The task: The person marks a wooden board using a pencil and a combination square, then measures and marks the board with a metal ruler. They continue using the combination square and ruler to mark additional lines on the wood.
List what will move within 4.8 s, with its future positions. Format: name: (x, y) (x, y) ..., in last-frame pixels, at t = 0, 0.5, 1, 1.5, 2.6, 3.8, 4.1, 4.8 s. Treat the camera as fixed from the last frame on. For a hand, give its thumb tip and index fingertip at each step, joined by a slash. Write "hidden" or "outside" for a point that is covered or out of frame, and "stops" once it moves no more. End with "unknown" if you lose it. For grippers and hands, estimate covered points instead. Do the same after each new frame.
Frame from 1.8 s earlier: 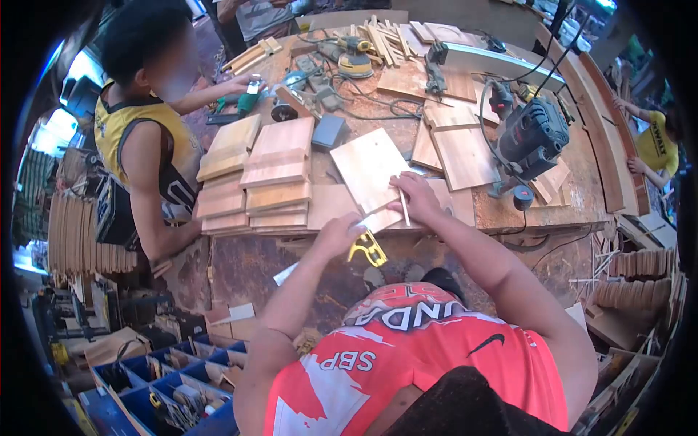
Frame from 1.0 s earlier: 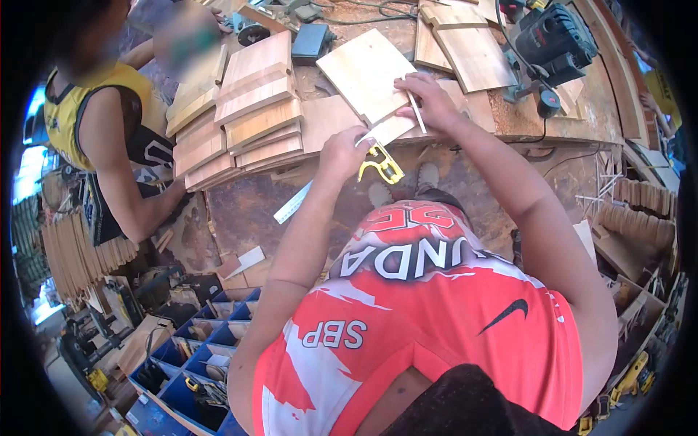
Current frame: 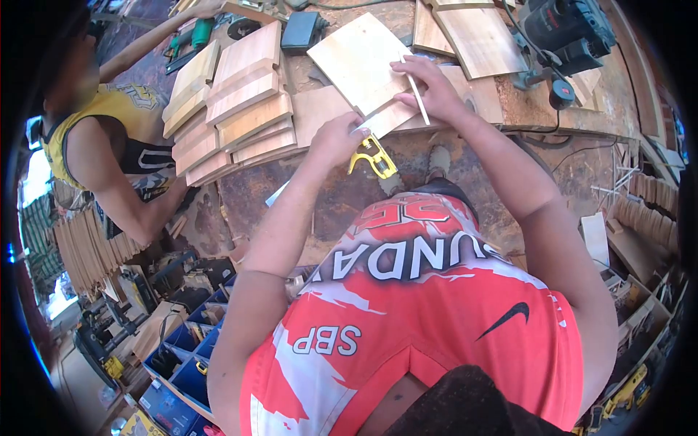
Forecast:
yellow combination square with steel ruler: (372, 155) (370, 155) (370, 155) (371, 155) hidden (373, 166) (374, 169) (369, 175)
wooden pencil: (418, 98) (426, 113) (420, 116) (421, 117) (425, 110) (430, 107) (445, 121) (431, 114)
pale grooved wooden board: (366, 70) (373, 69) (373, 69) (373, 69) (373, 69) (373, 69) (373, 69) (383, 78)
right hand: (399, 91)/(396, 66) (393, 109)/(389, 108) (393, 116)/(395, 113) (393, 118)/(396, 115) (394, 111)/(397, 109) (395, 105)/(393, 105) (411, 109)/(402, 108) (400, 113)/(400, 94)

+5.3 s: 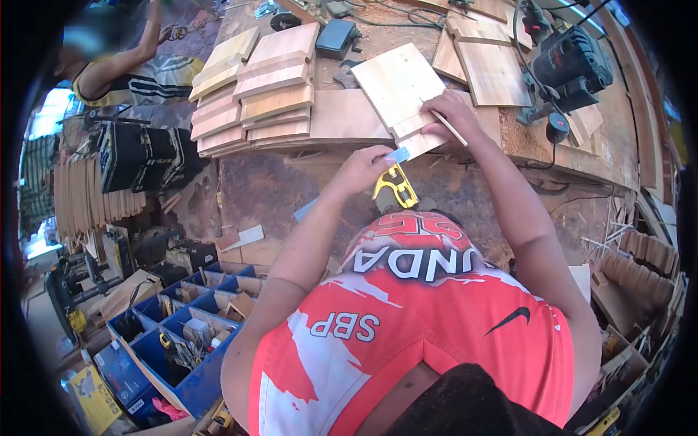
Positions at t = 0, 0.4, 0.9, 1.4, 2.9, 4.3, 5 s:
yellow combination square with steel ruler: (394, 183) (385, 174) (374, 155) (343, 74) (365, 71) (381, 59) (380, 63)
wooden pencil: (449, 128) (449, 126) (463, 128) (425, 149) (466, 172) (431, 137) (431, 134)
pale grooved wooden board: (406, 96) (413, 100) (416, 105) (422, 101) (449, 127) stops
left hand: (393, 158)/(393, 153) (376, 150)/(376, 148) (366, 135)/(366, 138) (312, 52)/(351, 42) (368, 72)/(346, 51) (402, 86)/(399, 77) (402, 91)/(395, 83)
right hand: (423, 128)/(425, 106) (427, 128)/(427, 107) (436, 129)/(438, 111) (384, 149)/(387, 143) (450, 173)/(460, 150) (417, 136)/(426, 116) (418, 134)/(426, 114)

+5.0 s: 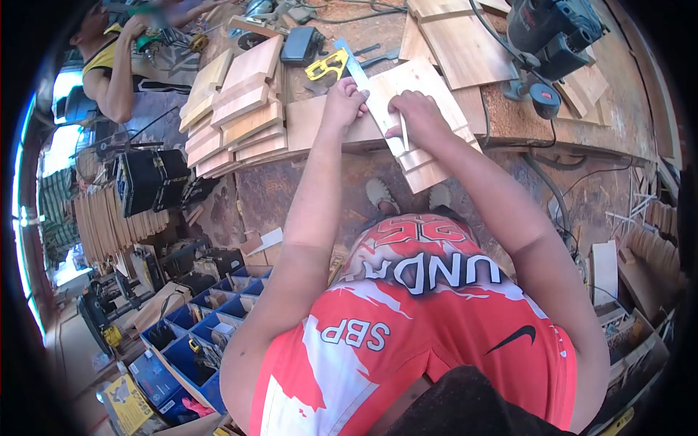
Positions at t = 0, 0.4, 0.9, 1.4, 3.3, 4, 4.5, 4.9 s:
yellow combination square with steel ruler: (341, 64) (341, 65) (344, 64) (347, 67) (360, 83) (362, 91) stops
pale grooved wooden board: (422, 120) (425, 119) (424, 120) (421, 120) (408, 117) stops
left hand: (369, 89)/(363, 81) (368, 91)/(359, 82) (368, 92)/(359, 85) (382, 126)/(364, 86) (387, 133)/(366, 91) (374, 106)/(362, 82) stops
right hand: (390, 132)/(395, 110) (389, 132)/(395, 110) (390, 131)/(391, 112) (389, 130)/(390, 111) (351, 74)/(360, 73) stops

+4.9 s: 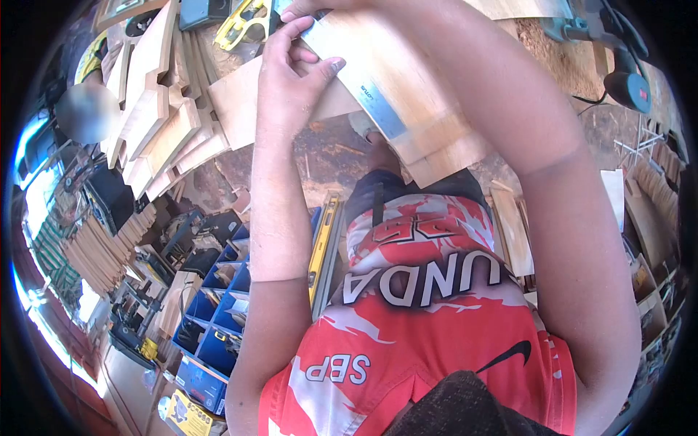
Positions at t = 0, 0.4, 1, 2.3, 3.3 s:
yellow combination square with steel ruler: (318, 39) (283, 8) (269, 8) (279, 8) (280, 12)
wooden pencil: hidden outside outside outside (464, 125)
left hand: (333, 60)/(305, 21) (338, 63)/(307, 24) (337, 58)/(307, 19) (332, 56)/(306, 21) (367, 100)/(318, 35)
right hand: (292, 18)/(306, 6) (293, 13)/(309, 7) outside outside (422, 118)/(426, 118)

